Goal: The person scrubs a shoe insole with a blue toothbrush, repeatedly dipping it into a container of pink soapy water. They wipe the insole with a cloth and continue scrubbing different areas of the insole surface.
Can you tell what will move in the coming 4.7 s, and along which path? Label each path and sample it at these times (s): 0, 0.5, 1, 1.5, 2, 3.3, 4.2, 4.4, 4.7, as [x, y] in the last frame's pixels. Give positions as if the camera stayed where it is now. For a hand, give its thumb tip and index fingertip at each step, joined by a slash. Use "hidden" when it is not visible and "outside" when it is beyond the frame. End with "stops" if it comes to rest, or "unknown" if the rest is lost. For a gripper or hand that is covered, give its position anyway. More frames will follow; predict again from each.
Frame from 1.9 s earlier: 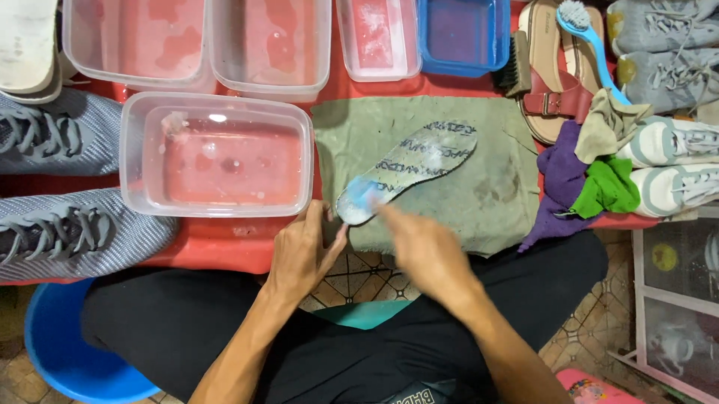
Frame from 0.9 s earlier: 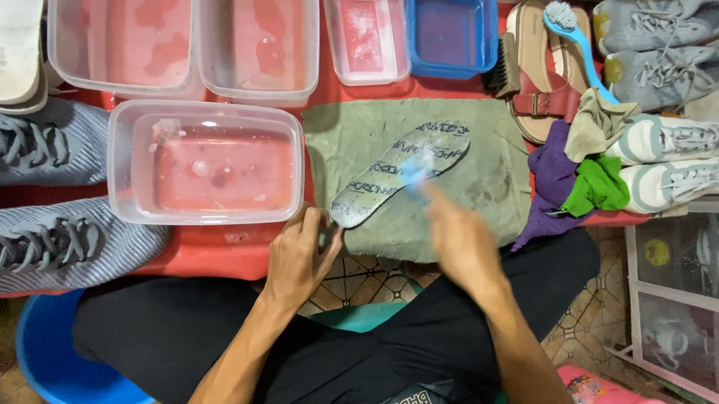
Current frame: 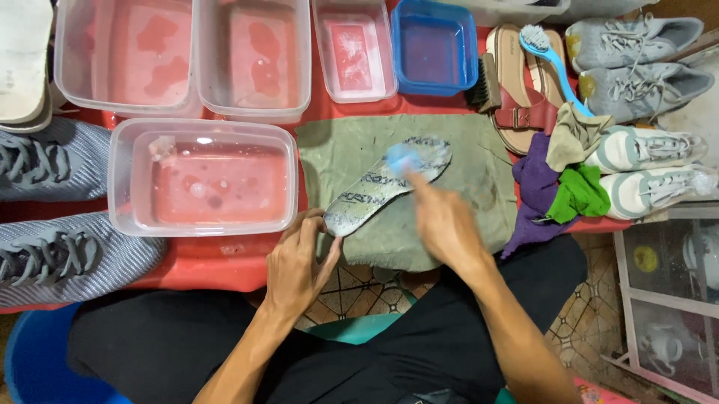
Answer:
blue scrubbing brush: [403, 159] [380, 170] [350, 201] [335, 222] [361, 207] [414, 167] [411, 142] [427, 133] [431, 140]
right hand: [422, 199]/[402, 176] [408, 209]/[385, 186] [383, 227]/[353, 203] [366, 245]/[337, 224] [387, 240]/[364, 216] [438, 201]/[419, 181] [428, 180]/[407, 150] [443, 175]/[421, 137] [443, 181]/[426, 149]

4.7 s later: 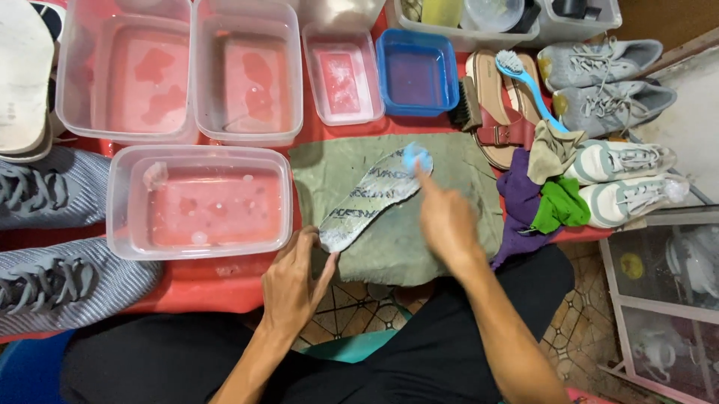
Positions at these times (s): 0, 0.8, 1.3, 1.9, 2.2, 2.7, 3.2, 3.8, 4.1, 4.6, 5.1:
blue scrubbing brush: [416, 159] [413, 179] [404, 178] [405, 176] [405, 169] [421, 165] [399, 157] [359, 213] [359, 199] [334, 238] [360, 227]
left hand: [335, 251]/[320, 243] [335, 252]/[317, 246] [332, 255]/[312, 232] [333, 254]/[313, 231] [332, 254]/[312, 234] [333, 254]/[313, 234] [332, 251]/[314, 231] [332, 252]/[316, 243] [331, 252]/[315, 242] [327, 254]/[310, 232] [329, 254]/[311, 231]
right hand: [429, 197]/[411, 167] [431, 217]/[413, 195] [432, 214]/[417, 178] [423, 209]/[412, 175] [422, 206]/[410, 172] [437, 198]/[429, 169] [415, 188]/[406, 157] [389, 250]/[359, 219] [387, 240]/[361, 205] [371, 278]/[338, 236] [391, 260]/[369, 225]

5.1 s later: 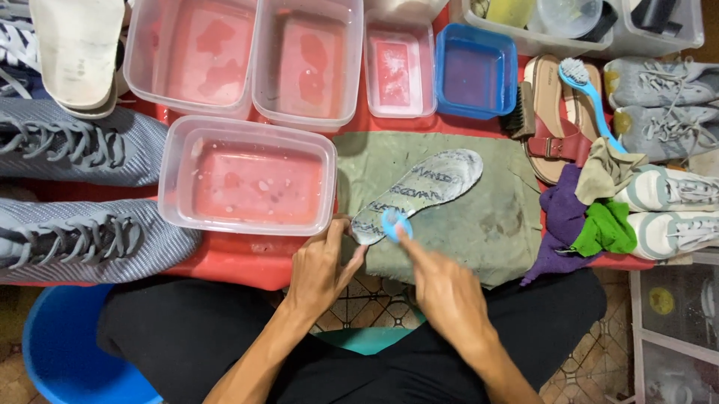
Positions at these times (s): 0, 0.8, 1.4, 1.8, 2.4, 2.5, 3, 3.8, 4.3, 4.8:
blue scrubbing brush: [395, 224] [394, 221] [365, 232] [425, 191] [393, 218] [376, 210] [370, 231] [440, 161] [443, 154] [463, 151]
right hand: [422, 262]/[405, 224] [413, 259]/[401, 222] [389, 268]/[368, 237] [442, 229]/[426, 203] [415, 253]/[395, 225] [395, 243]/[382, 211] [400, 266]/[379, 236] [451, 196]/[435, 170] [454, 195]/[440, 164] [473, 191]/[460, 155]

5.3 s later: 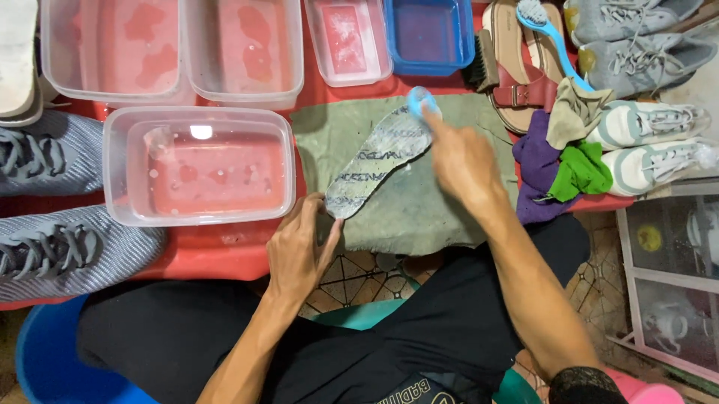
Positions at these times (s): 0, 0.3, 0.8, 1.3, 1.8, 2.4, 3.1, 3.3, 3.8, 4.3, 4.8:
blue scrubbing brush: [422, 105] [390, 135] [353, 178] [359, 176] [354, 213] [363, 186] [412, 144] [370, 179] [388, 162] [406, 155] [418, 149]
right hand: [440, 140]/[417, 113] [419, 170]/[394, 155] [389, 210]/[356, 182] [392, 210]/[365, 178] [389, 240]/[361, 216] [388, 225]/[363, 195] [431, 181]/[413, 155] [402, 210]/[380, 187] [415, 196]/[395, 175] [431, 187]/[411, 165] [443, 181]/[423, 162]

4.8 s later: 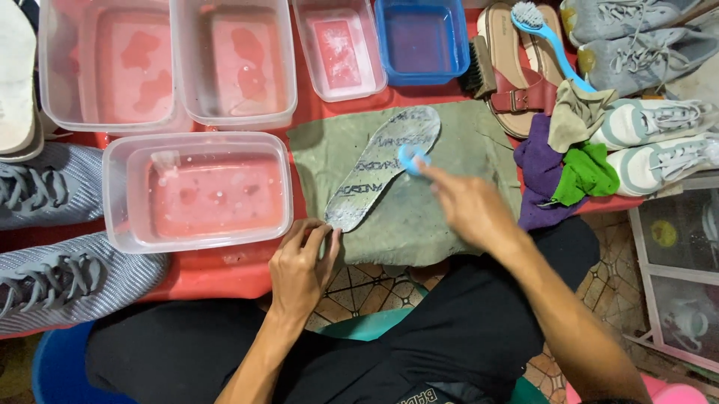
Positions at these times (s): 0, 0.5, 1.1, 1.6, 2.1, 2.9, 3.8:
blue scrubbing brush: [413, 159] [393, 143] [397, 125] [361, 178] [354, 193] [356, 197] [393, 160]
left hand: [336, 231]/[329, 231] [336, 228]/[328, 219] [335, 229]/[328, 213] [341, 231]/[318, 208] [339, 234]/[313, 206] [334, 233]/[314, 210] [336, 237]/[336, 229]
right hand: [440, 190]/[419, 172] [422, 179]/[401, 158] [420, 159]/[396, 140] [396, 212]/[363, 184] [391, 223]/[361, 192] [388, 230]/[363, 198] [418, 195]/[402, 182]

